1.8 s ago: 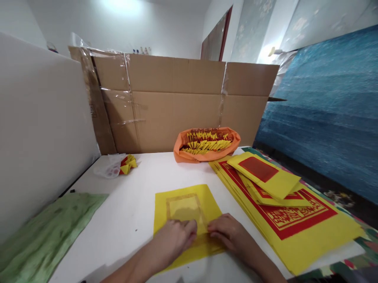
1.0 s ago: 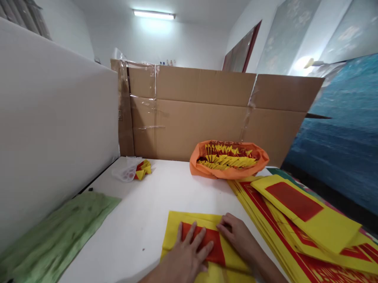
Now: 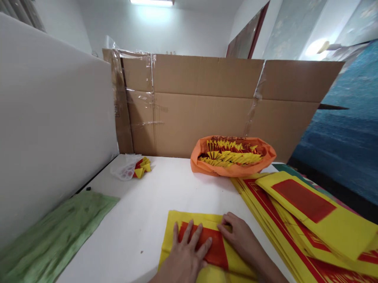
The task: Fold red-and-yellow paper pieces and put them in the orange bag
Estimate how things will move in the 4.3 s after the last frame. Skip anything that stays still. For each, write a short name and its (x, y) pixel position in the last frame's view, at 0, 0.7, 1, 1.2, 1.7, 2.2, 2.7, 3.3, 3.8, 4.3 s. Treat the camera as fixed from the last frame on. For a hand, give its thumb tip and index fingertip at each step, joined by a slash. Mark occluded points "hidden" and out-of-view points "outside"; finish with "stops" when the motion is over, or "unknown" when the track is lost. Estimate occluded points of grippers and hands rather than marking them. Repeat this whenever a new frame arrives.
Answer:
yellow paper sheet with red square: (203, 244) (203, 243) (203, 244) (203, 244) (206, 239) (210, 230) (211, 228) (211, 232) (214, 237) (209, 222)
left hand: (199, 260)/(213, 239) outside/(209, 240) (180, 273)/(191, 244) (175, 257)/(189, 241) (184, 264)/(190, 262) (175, 233)/(178, 223) (172, 229)/(182, 228) (186, 272)/(197, 243) (200, 254)/(207, 241) (198, 254)/(214, 253)
right hand: (221, 224)/(225, 231) outside/(202, 254) outside/(222, 253) (231, 261)/(225, 242) (203, 263)/(192, 253) (201, 236)/(197, 224) (202, 229)/(197, 221) (208, 268)/(202, 250) (223, 268)/(217, 263) (213, 237)/(209, 222)

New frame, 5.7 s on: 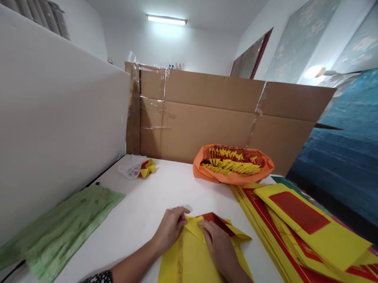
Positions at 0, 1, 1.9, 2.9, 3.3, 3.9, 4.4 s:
yellow paper sheet with red square: (210, 223) (213, 225) (213, 219) (203, 229) stops
left hand: (182, 221)/(190, 215) (189, 243)/(200, 236) (205, 243)/(207, 212) (195, 222)/(200, 219) (195, 222)/(200, 227) (196, 222)/(201, 227) (192, 228)/(196, 216)
right hand: (206, 228)/(198, 226) (220, 254)/(207, 241) (225, 215)/(223, 218) (212, 231)/(205, 222) (212, 240)/(207, 227) (210, 244)/(204, 226) outside/(199, 236)

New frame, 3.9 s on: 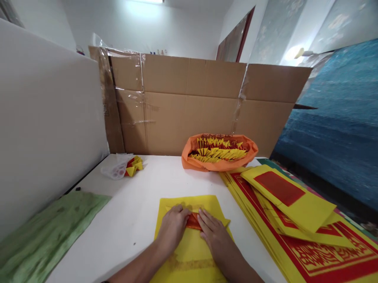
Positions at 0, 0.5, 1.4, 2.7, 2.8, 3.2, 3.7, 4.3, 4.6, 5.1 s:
yellow paper sheet with red square: (194, 220) (191, 222) (191, 231) (191, 224) (191, 224) (192, 225) (191, 225) (187, 215) (191, 215) (185, 207)
left hand: (186, 215)/(192, 219) (182, 221)/(185, 209) (182, 230)/(188, 232) (191, 228)/(182, 227) (191, 228)/(182, 227) (188, 226)/(181, 227) (184, 232)/(189, 209) (177, 208)/(170, 199) (184, 217)/(178, 202) (186, 220)/(182, 200)
right hand: (201, 232)/(195, 217) (196, 274)/(189, 228) (199, 265)/(187, 251) (192, 268)/(187, 242) (193, 267)/(187, 242) (193, 269)/(186, 243) (192, 270)/(190, 234) (190, 234)/(196, 233) (190, 238)/(192, 245) (191, 223)/(191, 220)

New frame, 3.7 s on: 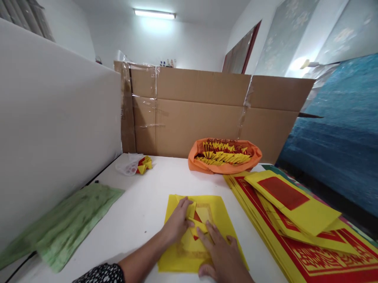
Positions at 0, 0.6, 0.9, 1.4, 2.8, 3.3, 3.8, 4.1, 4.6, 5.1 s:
yellow paper sheet with red square: (196, 219) (192, 208) (197, 209) (191, 201) (198, 231) (199, 225) (198, 222) stops
left hand: (189, 225)/(195, 204) (184, 201)/(177, 194) (190, 209)/(185, 197) (192, 212)/(188, 195) (192, 229)/(202, 215) (192, 244)/(202, 217) unknown
right hand: (196, 260)/(195, 226) (195, 225)/(201, 224) (195, 228)/(197, 233) (196, 214)/(196, 212) (204, 244)/(189, 238) (202, 246)/(194, 245) (203, 233)/(201, 228) (204, 232)/(201, 223) (210, 236)/(203, 225) (190, 262)/(188, 238)

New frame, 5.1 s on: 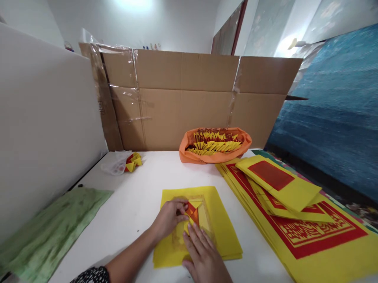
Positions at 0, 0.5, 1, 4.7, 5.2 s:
left hand: (189, 217)/(185, 218) (187, 217)/(192, 203) (184, 198)/(190, 206) unknown
right hand: (186, 255)/(182, 233) (188, 265)/(182, 236) (194, 229)/(191, 212) unknown

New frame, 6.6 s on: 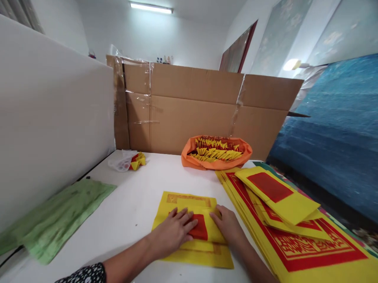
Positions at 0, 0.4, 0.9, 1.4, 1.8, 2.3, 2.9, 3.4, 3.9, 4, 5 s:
yellow paper sheet with red square: (194, 226) (192, 224) (191, 225) (190, 225) (189, 225) (189, 222) (192, 215) (194, 213) stops
left hand: (193, 237)/(199, 221) (193, 235)/(199, 217) (194, 235)/(199, 216) (193, 236)/(199, 216) (195, 261)/(196, 217) (166, 231)/(181, 220) (164, 222)/(169, 222) (167, 210)/(170, 205) (163, 211)/(173, 207) (163, 211)/(173, 207) (186, 254)/(189, 224)
right hand: (212, 212)/(215, 217) (212, 209)/(214, 215) (212, 209)/(215, 217) (213, 209)/(214, 207) (187, 281)/(190, 237) (207, 241)/(206, 219) (185, 229)/(180, 230) (188, 215)/(185, 210) (190, 213)/(185, 211) (191, 213)/(185, 212) (196, 229)/(196, 220)

